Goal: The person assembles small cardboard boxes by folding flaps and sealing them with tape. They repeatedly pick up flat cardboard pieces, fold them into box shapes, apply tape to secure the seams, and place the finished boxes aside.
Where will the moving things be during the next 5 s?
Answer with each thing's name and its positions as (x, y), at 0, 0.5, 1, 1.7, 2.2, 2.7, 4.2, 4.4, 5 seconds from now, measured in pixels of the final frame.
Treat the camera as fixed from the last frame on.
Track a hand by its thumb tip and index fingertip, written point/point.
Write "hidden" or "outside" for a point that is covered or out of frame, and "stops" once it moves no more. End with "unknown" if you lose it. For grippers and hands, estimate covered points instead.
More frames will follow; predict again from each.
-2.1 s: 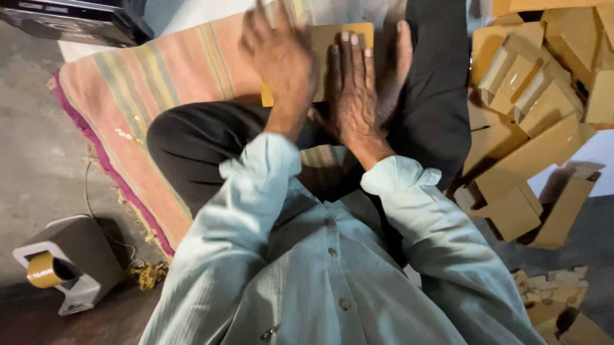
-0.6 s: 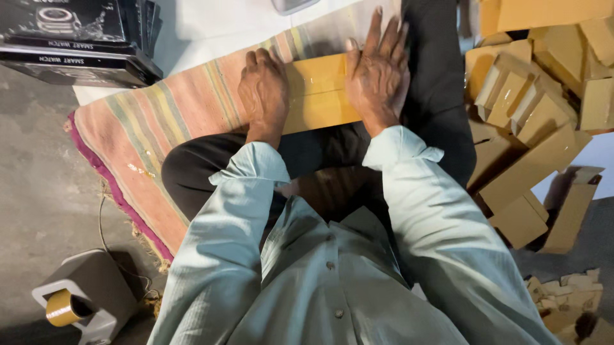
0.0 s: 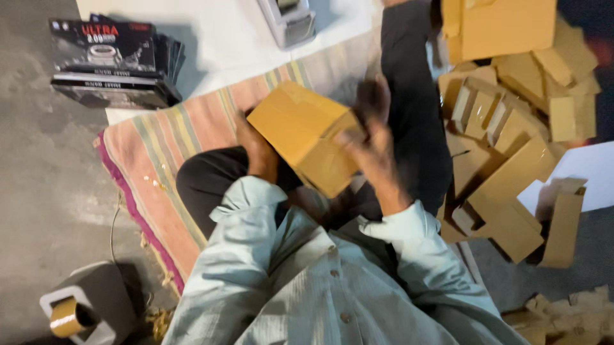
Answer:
small brown cardboard box: (307, 137) (333, 119) (357, 61) hidden hidden hidden hidden hidden hidden
small brown cardboard box: (504, 27) (504, 27) (504, 27) (504, 27) (504, 27) (504, 27) (316, 111) (302, 103) (310, 112)
left hand: (244, 110)/(265, 102) (252, 141)/(307, 129) (260, 142)/(305, 127) (279, 135)/(309, 130) (272, 134)/(307, 129) (303, 144)/(314, 131) (233, 112)/(236, 103) (268, 113)/(256, 103) (264, 120)/(249, 94)
right hand: (336, 141)/(348, 112) (322, 169)/(327, 159) (363, 118)/(369, 105) unknown

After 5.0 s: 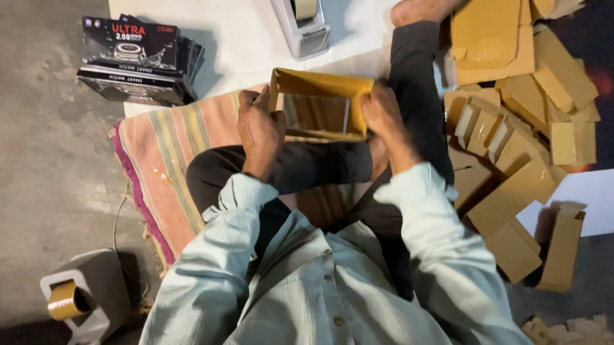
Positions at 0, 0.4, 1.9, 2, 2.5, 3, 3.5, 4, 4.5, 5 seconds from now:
small brown cardboard box: (321, 105) (315, 93) (320, 90) (316, 95) (305, 95) (311, 95) (305, 112) stops
left hand: (277, 109)/(265, 84) (267, 95)/(265, 82) (299, 119)/(298, 89) (301, 120)/(303, 94) (287, 92)/(256, 76) (311, 91)/(303, 69) (313, 78)/(302, 72) (316, 65)/(314, 48) (307, 58)/(306, 45) (286, 53)/(301, 46)
right hand: (363, 90)/(363, 85) (357, 90)/(357, 70) (359, 79)/(361, 71) (365, 77)/(367, 66) (335, 94)/(352, 67) (316, 99)/(327, 67) (324, 59)/(327, 56) (302, 22)/(304, 28) (296, 15)/(308, 20) (304, 53)/(312, 43)

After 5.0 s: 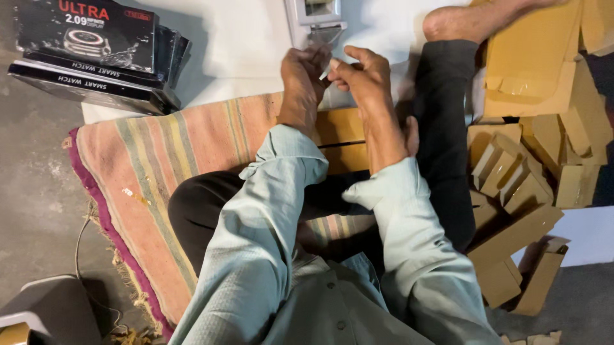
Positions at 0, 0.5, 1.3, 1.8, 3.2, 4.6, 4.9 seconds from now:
small brown cardboard box: (338, 141) (338, 141) (338, 141) (338, 141) (335, 137) (339, 129) (338, 125)
left hand: (303, 51)/(320, 43) (301, 31)/(316, 39) (327, 51)/(320, 62) (344, 42)/(346, 43) (334, 132)/(328, 120) (337, 145)/(316, 121) (362, 154)/(341, 113)
right hand: (333, 64)/(342, 50) (329, 78)/(335, 75) (334, 84)/(338, 82) (354, 80)/(356, 79) (365, 125)/(377, 100) (370, 124)/(374, 117) (372, 125)/(380, 121)

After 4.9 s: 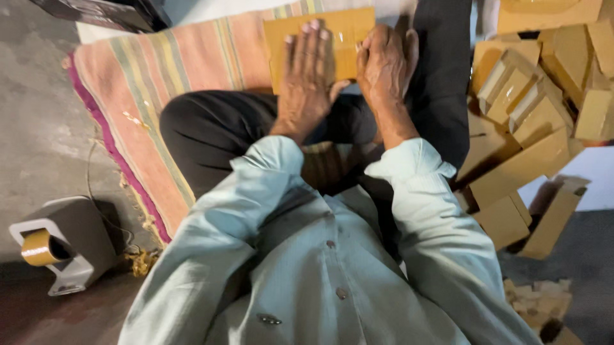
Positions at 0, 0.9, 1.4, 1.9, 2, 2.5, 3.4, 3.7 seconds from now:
small brown cardboard box: (320, 50) (331, 55) (332, 54) (323, 51) (330, 51) (326, 47) (376, 39) (354, 3)
left hand: (346, 84)/(322, 33) (301, 80)/(280, 43) (295, 93)/(264, 45) (299, 96)/(269, 38) (292, 90)/(270, 36) (310, 94)/(278, 29) (376, 107)/(324, 63) (348, 75)/(310, 52)
right hand: (360, 53)/(367, 46) (277, 104)/(294, 44) (290, 45)/(321, 0) (316, 12)/outside (288, 26)/outside (385, 31)/(414, 5) (367, 97)/(406, 45) (391, 85)/(454, 51)

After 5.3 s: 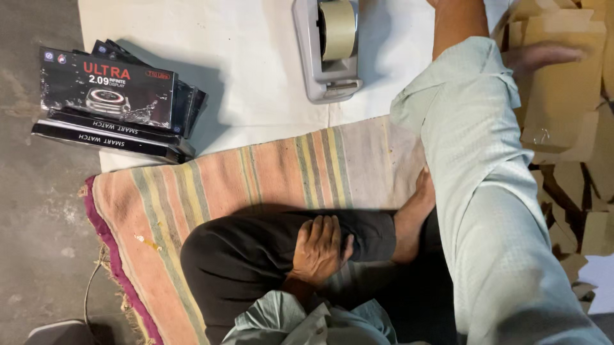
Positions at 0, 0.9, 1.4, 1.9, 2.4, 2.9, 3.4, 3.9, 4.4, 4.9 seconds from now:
small brown cardboard box: (560, 91) (560, 91) (560, 91) (560, 91) (560, 91) (541, 116) outside (405, 264) (385, 326) (424, 246)
left hand: (350, 235)/(334, 215) (370, 250)/(361, 231) (365, 278)/(365, 273) (362, 277)/(363, 274) (360, 276)/(360, 275) (358, 272)/(357, 273) (362, 270)/(359, 271) (361, 269)/(339, 225) (353, 282)/(311, 239) (383, 268)/(388, 237)

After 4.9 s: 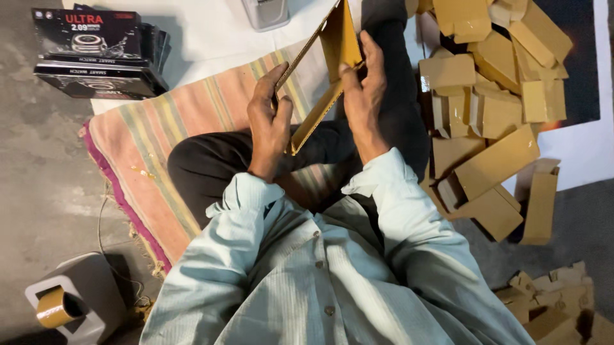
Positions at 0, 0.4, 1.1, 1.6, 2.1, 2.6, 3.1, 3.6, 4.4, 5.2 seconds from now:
small brown cardboard box: (319, 75) (295, 62) (291, 65) (281, 61) (286, 75) (274, 80) (281, 82) (278, 93) stops
left hand: (285, 97)/(282, 66) (239, 38)/(251, 17) (267, 59)/(254, 39) (258, 58)/(250, 42) (259, 93)/(258, 65) (258, 75)/(223, 49) (264, 71)/(255, 48) (272, 43)/(264, 51) (253, 23)/(259, 10) (224, 6)/(249, 6)
right hand: (346, 66)/(364, 34) (350, 67)/(353, 42) (318, 69)/(334, 49) (317, 84)/(321, 73) (321, 76)/(329, 53) (301, 75)/(324, 49) (289, 82)/(299, 45) (286, 27)/(285, 18) outside (261, 37)/(261, 43)

